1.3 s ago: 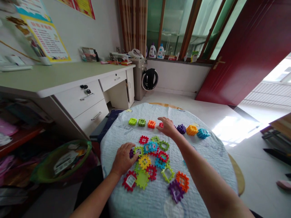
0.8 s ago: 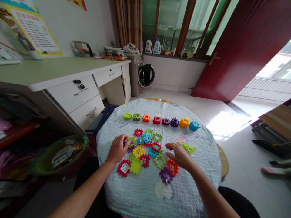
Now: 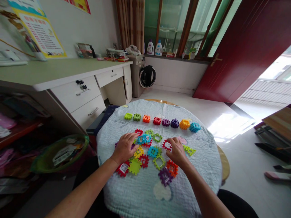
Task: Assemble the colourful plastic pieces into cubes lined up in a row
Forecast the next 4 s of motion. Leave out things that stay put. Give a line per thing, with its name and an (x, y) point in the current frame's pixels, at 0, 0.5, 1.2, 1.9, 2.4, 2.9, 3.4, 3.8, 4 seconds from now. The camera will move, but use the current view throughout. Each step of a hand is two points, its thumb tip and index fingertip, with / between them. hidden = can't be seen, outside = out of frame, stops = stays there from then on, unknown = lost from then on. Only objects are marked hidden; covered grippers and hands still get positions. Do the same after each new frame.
red square frame tile: (167, 145) (168, 146) (169, 147) (169, 147) (169, 146) (169, 146) (169, 146) (163, 123) (159, 119)
red window tile: hidden hidden (147, 142) (163, 148) (172, 142) (169, 144) (169, 144) (163, 122) (160, 118)
blue tile with white window: (147, 139) (147, 140) (142, 143) (143, 141) stops
blue tile with white grid window: (140, 140) hidden hidden (136, 142) (134, 145) stops
left hand: (138, 145)/(139, 137) (145, 143)/(149, 136) (143, 144)/(145, 137) (136, 139)/(138, 134) (128, 140)/(127, 137) (127, 137)/(127, 135) stops
right hand: (169, 151)/(166, 142) (160, 148)/(157, 144) (148, 145)/(146, 139) (170, 151)/(164, 147) (170, 145)/(170, 138) (168, 150)/(168, 142) (167, 150)/(170, 145) (161, 127)/(163, 122) (158, 122)/(160, 117)

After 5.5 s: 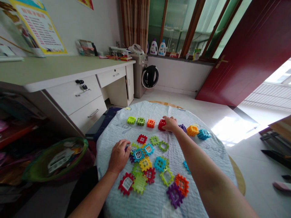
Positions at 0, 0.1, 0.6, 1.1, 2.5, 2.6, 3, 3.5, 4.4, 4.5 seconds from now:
blue perforated square tile: (160, 163) (160, 163) (160, 163) (160, 163) (171, 157) (173, 156) (192, 159) (192, 158) (193, 157) (198, 162)
blue tile with white grid window: (138, 155) (138, 155) (138, 155) (138, 153) (132, 148) stops
left hand: (131, 145)/(131, 144) (130, 146)/(131, 144) (131, 146)/(131, 145) (139, 155)/(137, 146) (130, 145)/(129, 141) stops
right hand: (163, 128)/(162, 119) (163, 128)/(162, 119) (163, 129)/(164, 119) (170, 173)/(165, 163) (172, 164)/(170, 153) (175, 162)/(173, 151) (193, 164)/(192, 154) (194, 166)/(193, 166) (196, 156)/(193, 156) (194, 160)/(191, 159)

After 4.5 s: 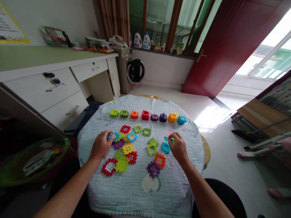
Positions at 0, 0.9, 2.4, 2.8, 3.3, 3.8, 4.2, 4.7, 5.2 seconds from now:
blue perforated square tile: (172, 140) (167, 146) (183, 118) stops
blue square frame tile: (166, 148) (166, 147) (182, 119) stops
blue tile with white window: (132, 137) (132, 137) (132, 137) (132, 137) (132, 137) (131, 138) (138, 138) (137, 138) (139, 141)
right hand: (170, 139)/(168, 139) (166, 150)/(165, 142) (185, 121)/(183, 114) (184, 122)/(180, 116) (181, 125)/(180, 118) (136, 142)/(127, 134) (136, 144)/(136, 133) (132, 141)/(132, 134) (118, 140)/(117, 138)

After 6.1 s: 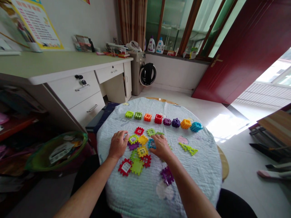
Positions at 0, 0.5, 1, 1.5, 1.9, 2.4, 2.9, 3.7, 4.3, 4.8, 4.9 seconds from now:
blue tile with white window: (152, 145) (153, 145) (156, 143) (198, 125) stops
blue tile with white grid window: (151, 143) (153, 144) (156, 142) (200, 124) stops
lime tile with white window: (133, 139) (133, 139) (133, 139) (133, 139) (133, 139) (133, 139) (133, 139) (143, 140) (149, 141) (150, 142) (151, 143)
left hand: (129, 135)/(129, 134) (129, 135)/(129, 134) (129, 136)/(128, 134) (130, 136)/(129, 135) (131, 137)/(130, 136) (133, 138)/(131, 137) (130, 138)/(131, 136) (143, 138)/(145, 138) (147, 146)/(150, 136) (151, 147)/(153, 138) (152, 147)/(153, 138)
right hand: (151, 149)/(150, 140) (152, 149)/(152, 140) (156, 147)/(154, 137) (201, 128)/(199, 120) (200, 127)/(196, 120) (198, 127)/(197, 118) (176, 154)/(173, 146) (174, 155)/(170, 151) (177, 153)/(174, 150) (172, 156)/(167, 152) (170, 157)/(165, 151)

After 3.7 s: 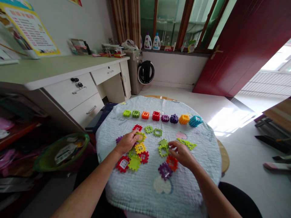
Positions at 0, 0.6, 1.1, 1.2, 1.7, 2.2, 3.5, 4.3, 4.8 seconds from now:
lime tile with white window: (140, 137) (146, 138) (147, 139) (148, 139) (158, 150) (156, 147) (128, 113) stops
lime square frame tile: (163, 151) (163, 151) (162, 151) (158, 151) (159, 152) (157, 149) (128, 114) stops
lime triangle tile: (191, 146) (191, 146) (191, 146) (191, 146) (191, 146) (191, 146) (191, 146) (189, 144) (191, 137)
left hand: (139, 135)/(141, 135) (144, 143)/(147, 133) (148, 144)/(151, 135) (150, 144)/(150, 134) (163, 156)/(159, 145) (158, 153)/(157, 143) (126, 116)/(130, 108) (145, 159)/(148, 150) (146, 159)/(148, 150)
right hand: (171, 150)/(168, 146) (174, 148)/(171, 145) (169, 151)/(165, 148) (167, 152)/(162, 147) (175, 147)/(170, 143) (175, 147)/(171, 145) (174, 149)/(170, 146) (191, 147)/(189, 143) (189, 137)/(190, 133)

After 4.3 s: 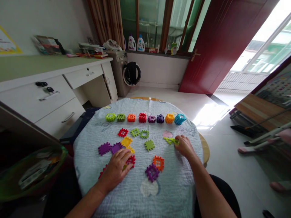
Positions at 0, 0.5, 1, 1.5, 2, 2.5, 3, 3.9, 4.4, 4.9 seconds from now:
lime triangle tile: (175, 142) (175, 135) (173, 138) (171, 141) (166, 141) (154, 146) (128, 130) (111, 115) stops
lime triangle tile: (169, 140) (169, 140) (169, 140) (168, 141) (164, 140) (152, 147) (126, 132) (111, 116) stops
right hand: (177, 145)/(175, 140) (174, 135)/(175, 131) (173, 137)/(173, 135) (174, 145)/(168, 138) (168, 145)/(164, 140) (160, 150)/(153, 145) (162, 145)/(159, 138) (164, 144)/(160, 140) (164, 145)/(160, 141) (155, 148)/(151, 140)

